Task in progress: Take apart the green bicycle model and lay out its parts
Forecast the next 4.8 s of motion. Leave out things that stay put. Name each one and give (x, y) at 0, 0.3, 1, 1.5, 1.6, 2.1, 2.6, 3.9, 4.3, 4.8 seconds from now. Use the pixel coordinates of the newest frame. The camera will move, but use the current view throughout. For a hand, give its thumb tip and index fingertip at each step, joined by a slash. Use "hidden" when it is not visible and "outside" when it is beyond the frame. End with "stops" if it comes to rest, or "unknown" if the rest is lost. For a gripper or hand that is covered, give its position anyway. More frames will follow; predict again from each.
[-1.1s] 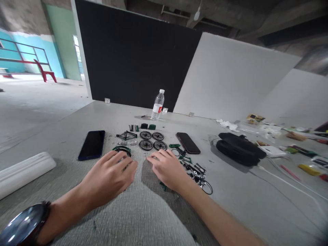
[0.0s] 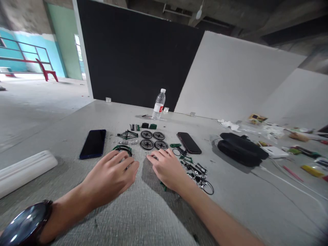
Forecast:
left hand: (134, 168)/(138, 166) (134, 169)/(138, 166) (134, 169)/(136, 168) (134, 170)/(137, 169) (136, 173)/(138, 170) (147, 198)/(143, 188) (145, 199)/(143, 191) stops
right hand: (155, 162)/(148, 157) (156, 162)/(148, 159) (155, 162)/(148, 159) (156, 162)/(150, 160) (157, 160)/(152, 159) (194, 159)/(192, 159) (198, 168)/(199, 170) (203, 178)/(202, 173) (194, 162)/(192, 160) (194, 165)/(194, 167)

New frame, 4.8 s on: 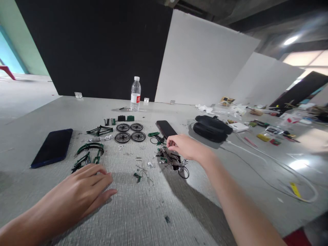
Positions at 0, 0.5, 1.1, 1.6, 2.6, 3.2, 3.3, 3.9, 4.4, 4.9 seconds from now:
tiny metal screw: hidden hidden hidden (164, 153) (129, 150) (123, 151) (124, 150) hidden hidden hidden
left hand: (115, 191)/(116, 186) (115, 192)/(116, 185) (116, 191)/(117, 184) (115, 192)/(116, 185) (115, 189)/(112, 189) stops
right hand: (169, 148)/(170, 150) (165, 154)/(165, 151) (167, 154)/(167, 156) (166, 155)/(167, 155) (131, 150)/(127, 152) (125, 149)/(123, 151) (125, 148)/(124, 151) (126, 153)/(125, 155) (124, 153)/(123, 154) (125, 152)/(119, 148)

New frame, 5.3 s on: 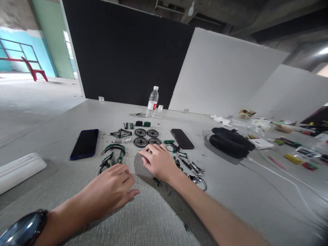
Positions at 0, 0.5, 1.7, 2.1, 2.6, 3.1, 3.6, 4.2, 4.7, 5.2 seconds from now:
left hand: (138, 191)/(133, 190) (137, 189)/(132, 189) (138, 190)/(132, 190) (137, 190)/(132, 190) (137, 189)/(132, 189) (138, 189)/(131, 190) (138, 187)/(136, 187) (157, 184)/(156, 177) (158, 192)/(159, 174) (157, 192)/(158, 176)
right hand: (144, 157)/(140, 154) (144, 157)/(140, 154) (144, 157)/(143, 156) (144, 157)/(143, 157) (144, 157)/(142, 157) (146, 155)/(144, 156) (186, 145)/(184, 149) (192, 154)/(189, 156) (190, 160)/(189, 159) (186, 150)/(183, 151)

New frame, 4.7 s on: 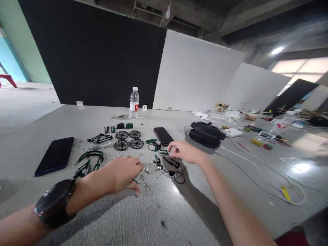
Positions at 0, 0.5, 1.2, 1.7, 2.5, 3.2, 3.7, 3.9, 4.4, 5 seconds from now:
tiny metal screw: hidden (164, 146) (157, 142) (124, 152) (124, 154) hidden hidden hidden hidden hidden
left hand: (137, 192)/(139, 174) (137, 192)/(138, 176) (139, 231)/(136, 204) (131, 212)/(125, 196) (129, 210)/(123, 197) (129, 208)/(124, 195) (130, 206)/(124, 193) stops
right hand: (170, 155)/(169, 154) (166, 146)/(164, 147) (160, 142)/(158, 143) (126, 151)/(123, 154) (127, 153)/(124, 154) (127, 152)/(127, 155) (126, 153)/(126, 155) (127, 156)/(127, 157) stops

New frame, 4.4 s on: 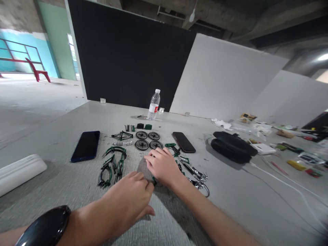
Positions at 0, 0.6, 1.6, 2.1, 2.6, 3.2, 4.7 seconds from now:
right hand: (148, 160)/(146, 160) (149, 159)/(146, 159) (147, 159)/(144, 157) (147, 159)/(143, 157) (147, 158)/(144, 156) (148, 155)/(142, 153) (148, 156)/(141, 155)

